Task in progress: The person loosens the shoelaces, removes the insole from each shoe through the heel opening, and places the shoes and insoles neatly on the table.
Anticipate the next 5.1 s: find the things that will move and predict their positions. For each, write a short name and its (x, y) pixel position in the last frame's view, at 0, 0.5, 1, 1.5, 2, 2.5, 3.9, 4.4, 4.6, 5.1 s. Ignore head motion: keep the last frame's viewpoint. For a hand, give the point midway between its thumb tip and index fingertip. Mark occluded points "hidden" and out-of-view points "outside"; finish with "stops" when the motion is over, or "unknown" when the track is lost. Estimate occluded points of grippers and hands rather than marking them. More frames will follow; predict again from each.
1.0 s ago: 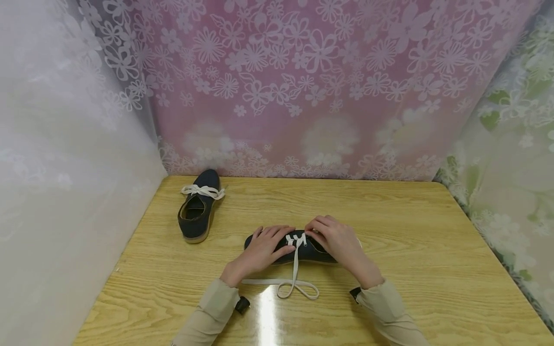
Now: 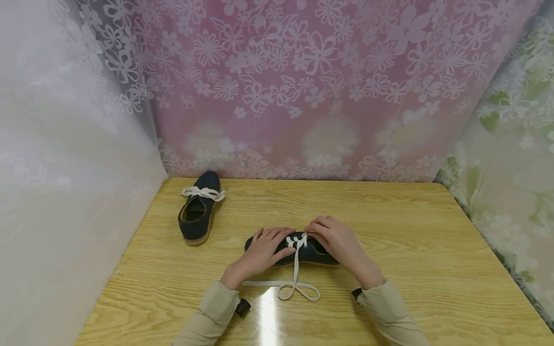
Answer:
white shoelace: (297, 263) (297, 263) (297, 263) (299, 262) (300, 261) (298, 251) (301, 250) (304, 243) stops
right hand: (313, 234) (313, 234) (312, 233) (315, 230) (314, 230) (323, 221) (317, 230) (334, 213) (345, 208) (317, 233)

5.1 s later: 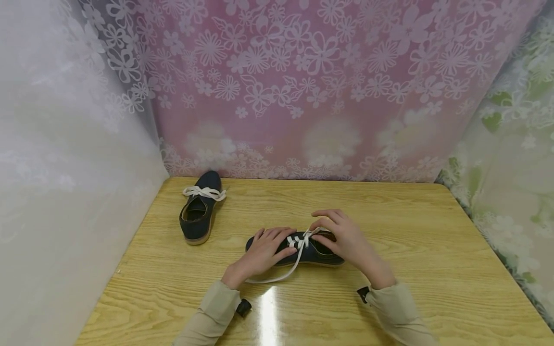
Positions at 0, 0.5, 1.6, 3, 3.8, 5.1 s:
right hand: (318, 233) (329, 220) (323, 226) (322, 226) (324, 227) (312, 241)

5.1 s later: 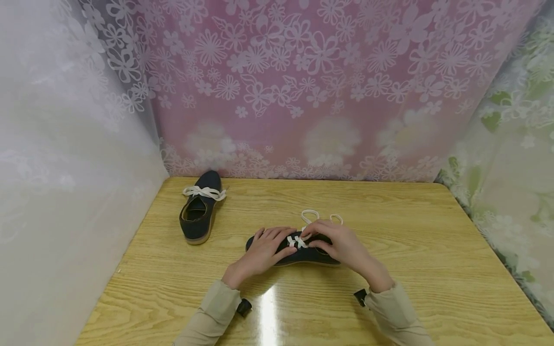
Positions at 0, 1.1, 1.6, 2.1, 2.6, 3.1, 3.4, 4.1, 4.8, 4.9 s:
white shoelace: (305, 235) (304, 238) (307, 242) (308, 244) (307, 244) (307, 244) (307, 245) (307, 250) (308, 252) (306, 256)
right hand: (312, 240) (309, 246) (323, 231) (317, 232) (322, 228) (322, 229) (316, 237) (315, 233) (310, 244) (306, 257)

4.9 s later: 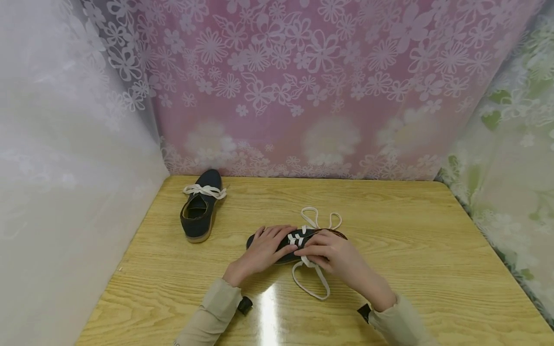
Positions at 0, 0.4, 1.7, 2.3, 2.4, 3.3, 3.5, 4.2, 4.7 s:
right hand: (307, 255) (308, 259) (336, 239) (336, 238) (336, 238) (336, 237) (334, 234) (330, 234) (323, 231)

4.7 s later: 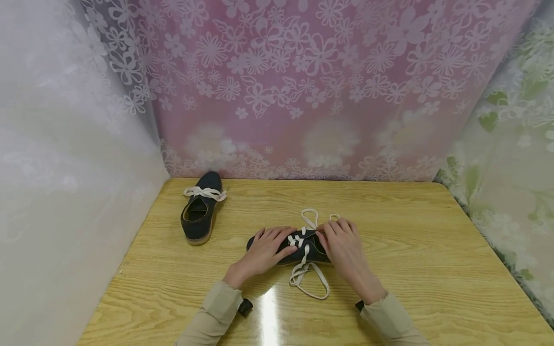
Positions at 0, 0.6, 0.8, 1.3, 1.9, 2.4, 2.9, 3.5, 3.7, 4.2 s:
black insole: hidden (327, 241) (338, 238) (340, 239) (333, 240) (331, 241) (330, 242) (337, 241) (339, 241) (350, 242)
right hand: (323, 232) (338, 228) (354, 225) (359, 230) (332, 242) (329, 242) (336, 239) (348, 239) (349, 239) (338, 247)

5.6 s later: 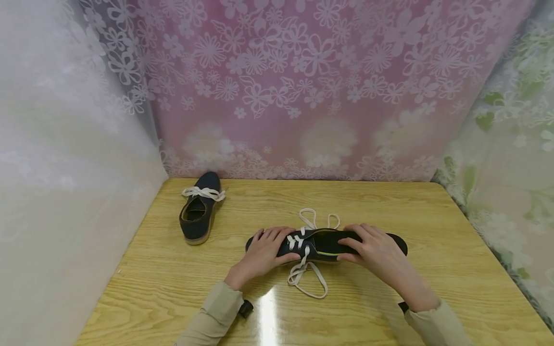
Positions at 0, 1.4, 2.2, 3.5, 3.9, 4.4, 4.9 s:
black insole: (354, 242) (368, 245) (356, 239) (343, 227) (358, 212) (374, 223) (374, 237)
right hand: (344, 250) (360, 250) (348, 240) (339, 226) (357, 213) (372, 211) (371, 225)

